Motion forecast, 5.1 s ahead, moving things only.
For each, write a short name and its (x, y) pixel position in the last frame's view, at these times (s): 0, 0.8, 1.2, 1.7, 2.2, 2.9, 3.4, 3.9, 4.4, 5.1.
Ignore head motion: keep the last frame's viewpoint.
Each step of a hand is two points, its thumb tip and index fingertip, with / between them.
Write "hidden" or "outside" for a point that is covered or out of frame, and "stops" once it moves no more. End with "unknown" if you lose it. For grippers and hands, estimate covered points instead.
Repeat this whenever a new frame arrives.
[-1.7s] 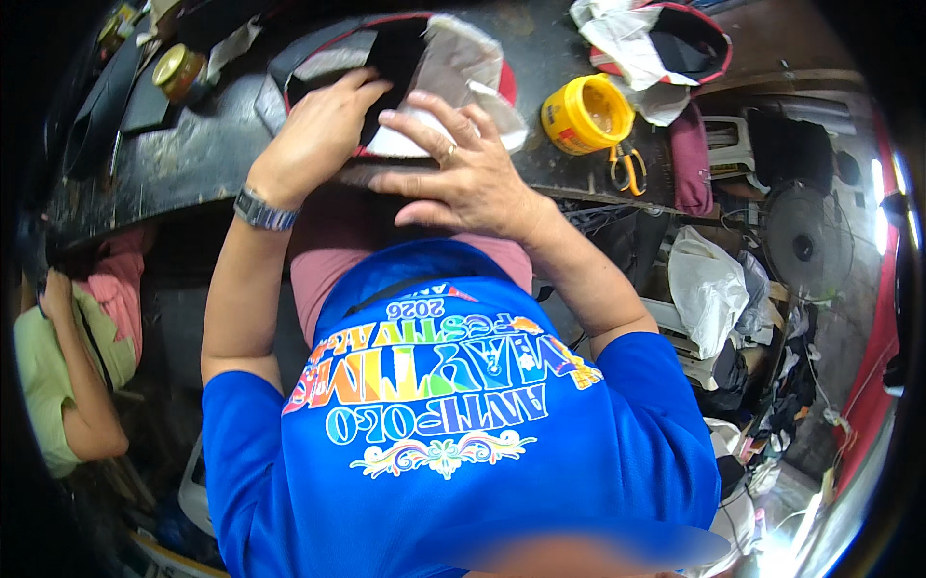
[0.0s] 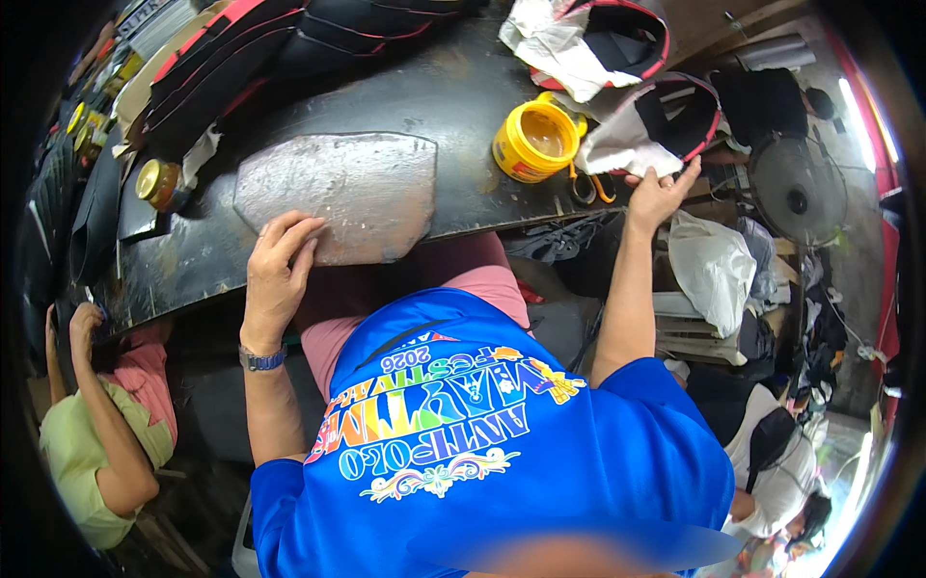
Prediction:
red and black shoe upper with white lining: hidden (212, 48) (228, 55) (357, 116) (369, 194) (360, 214) (358, 205) (389, 212) (388, 216) (397, 212)
left hand: (309, 243)/(316, 222) (197, 92)/(198, 78) (188, 55)/(188, 45) (231, 167)/(255, 150) (347, 194)/(326, 181) (425, 291)/(425, 286) (391, 255)/(391, 229) (373, 226)/(379, 153) (373, 223)/(388, 153) (375, 217)/(411, 159)
right hand: (649, 168)/(697, 156) (586, 105)/(586, 89) (548, 111)/(559, 125) (566, 131)/(586, 141) (412, 169)/(394, 106) (431, 145)/(438, 77) (412, 193)/(403, 109) (474, 186)/(455, 104) (421, 164)/(401, 119) (432, 145)/(436, 103)

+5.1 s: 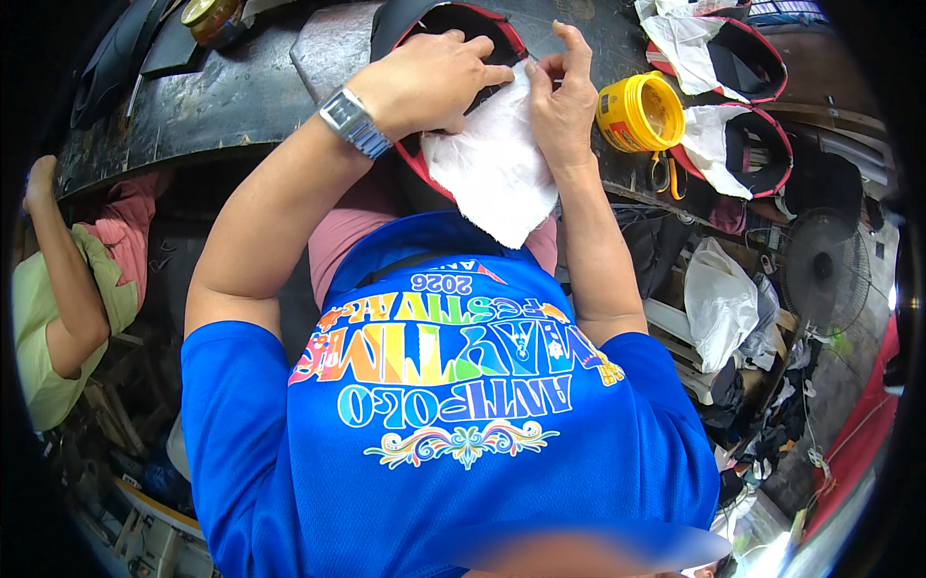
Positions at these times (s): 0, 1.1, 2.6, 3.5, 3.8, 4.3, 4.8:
red and black shoe upper with white lining: (470, 118) (468, 124) (480, 65) (466, 81) (464, 83) stops
left hand: (444, 115)/(509, 72) (446, 109)/(483, 66) (418, 121)/(451, 84) (425, 139)/(443, 113) (446, 144)/(444, 115) (427, 123)/(416, 121) (429, 132)/(415, 134)
right hand: (532, 68)/(558, 30) (509, 119)/(497, 89) (683, 92)/(681, 101) (488, 115)/(482, 62) (488, 109)/(484, 54) (485, 109)/(486, 47) (479, 122)/(456, 98)

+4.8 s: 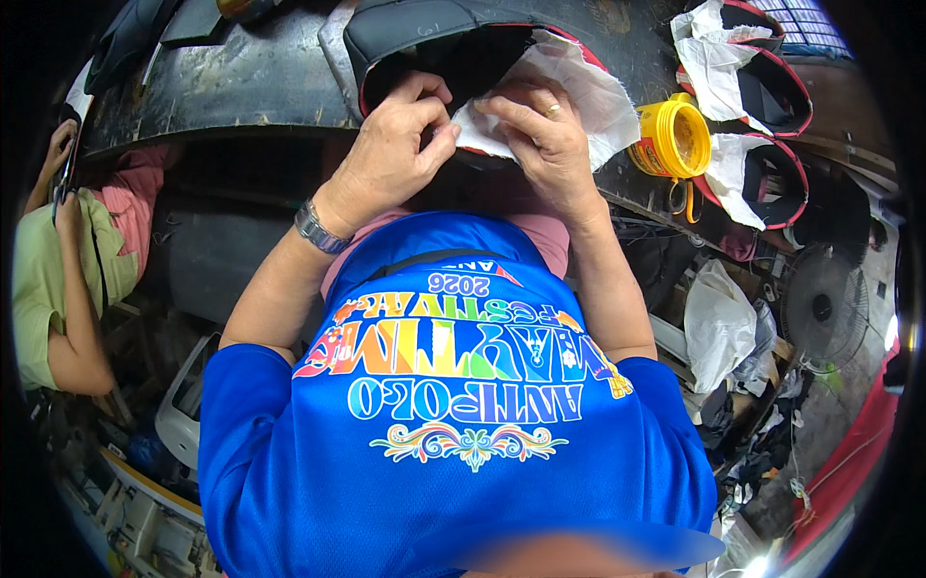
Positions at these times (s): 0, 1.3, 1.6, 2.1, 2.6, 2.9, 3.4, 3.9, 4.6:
red and black shoe upper with white lining: (489, 84) (490, 84) (487, 79) (488, 87) (483, 83) (496, 93) (547, 86) (783, 17) (746, 20)
left hand: (455, 130)/(440, 131) (424, 114)/(444, 80) (421, 114)/(442, 82) (419, 108)/(442, 77) (423, 106)/(442, 75) (407, 99)/(431, 68) (393, 97)/(404, 75) (428, 99)/(444, 77) outside
right hand: (506, 125)/(485, 98) (499, 153)/(498, 119) (472, 161)/(479, 120) (455, 232)/(445, 187) (452, 173)/(461, 116) (437, 225)/(424, 178) (606, 87)/(652, 16) (792, 50)/(839, 80) (708, 90)/(701, 102)

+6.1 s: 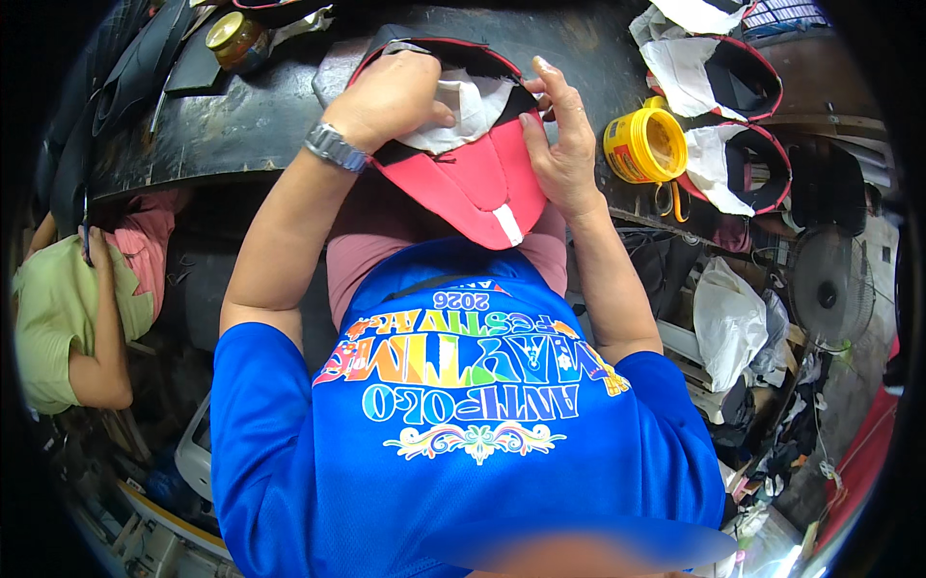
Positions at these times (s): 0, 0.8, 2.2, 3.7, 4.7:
red and black shoe upper with white lining: (456, 137) (457, 137) (446, 138) (451, 147) (457, 116)
left hand: (445, 114)/(425, 84) (495, 229)/(497, 221) (466, 147)/(466, 127) (457, 178)/(464, 138) (408, 147)/(426, 142)
right hand: (529, 120)/(534, 65) (515, 118)/(555, 56) (515, 130)/(535, 69) (488, 158)/(478, 129) (653, 119)/(658, 136)

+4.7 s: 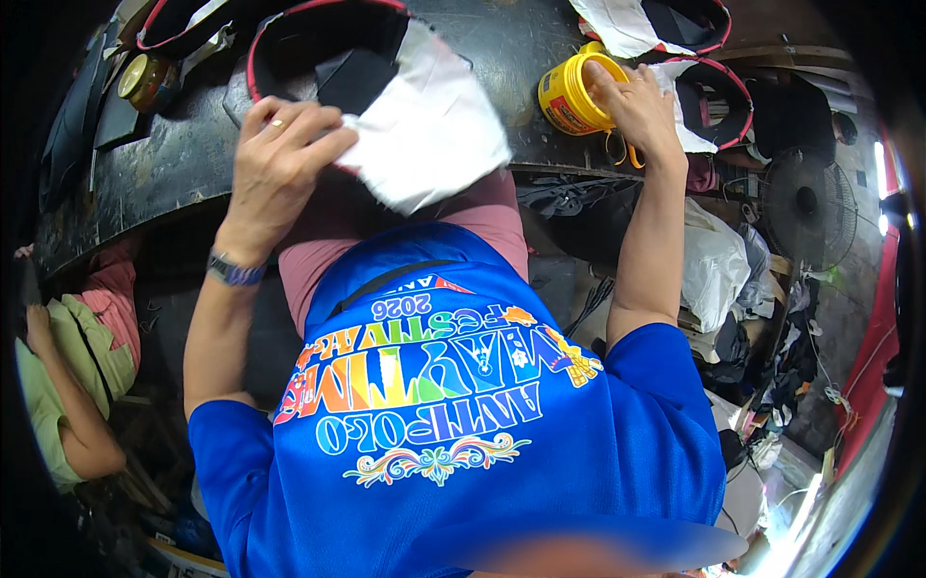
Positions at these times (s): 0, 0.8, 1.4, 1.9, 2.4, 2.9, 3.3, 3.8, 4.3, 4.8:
red and black shoe upper with white lining: (376, 101) (372, 104) (381, 92) (384, 92) (386, 101) (386, 93) (388, 89) (380, 96) (433, 55) (690, 98)
yellow glue jar: (582, 94) (570, 52) stops
left hand: (327, 145)/(344, 136) (339, 150)/(340, 91) (349, 124)/(351, 95) (345, 140)/(348, 101) (340, 148)/(344, 108) (294, 137)/(287, 93) (298, 142)/(295, 116) (295, 152)/(291, 129) (293, 137)/(296, 106) (350, 140)/(365, 121)
right hand: (591, 65)/(601, 82) (593, 97)/(653, 38) (389, 106)/(377, 43) (390, 129)/(377, 92) (371, 170)/(355, 137) (364, 211)/(345, 177) (365, 144)/(366, 99) (357, 197)/(336, 135) (556, 67)/outside (695, 135)/(751, 147)

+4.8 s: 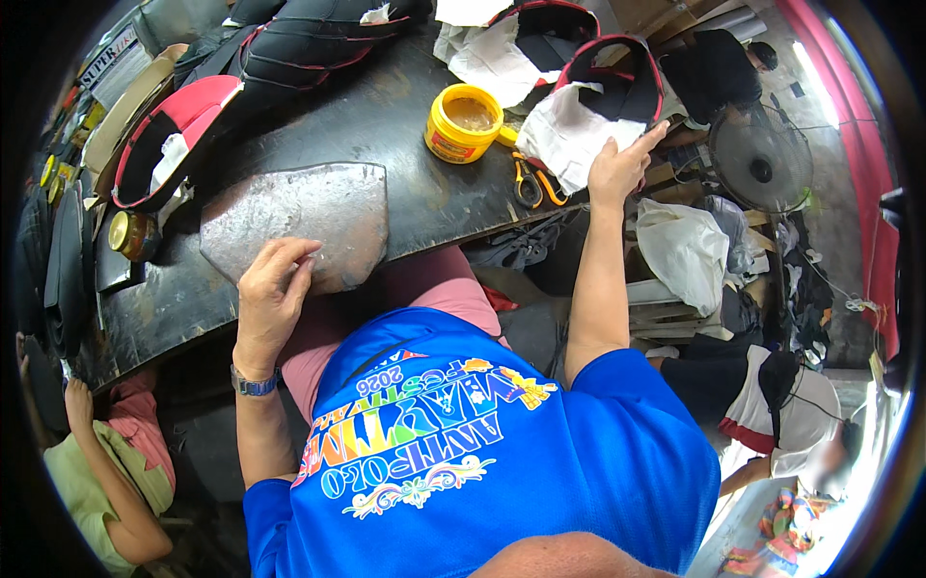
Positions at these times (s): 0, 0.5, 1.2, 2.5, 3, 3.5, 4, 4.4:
red and black shoe upper with white lining: (171, 142) (171, 142) (169, 141) (291, 256) (293, 261) (288, 266) (306, 252) (312, 247)
left hand: (305, 263)/(312, 246) (310, 270)/(315, 256) (194, 156)/(189, 133) (288, 211)/(291, 200) (323, 285)/(283, 217) (373, 345)/(373, 304) (326, 261)/(321, 207) (321, 257)/(338, 182)
right hand: (609, 142)/(663, 127) (483, 108)/(487, 101) (482, 93)/(503, 86) (351, 198)/(322, 167) (344, 207)/(335, 146) (341, 216)/(321, 160) (360, 184)/(350, 144) (366, 191)/(365, 156)

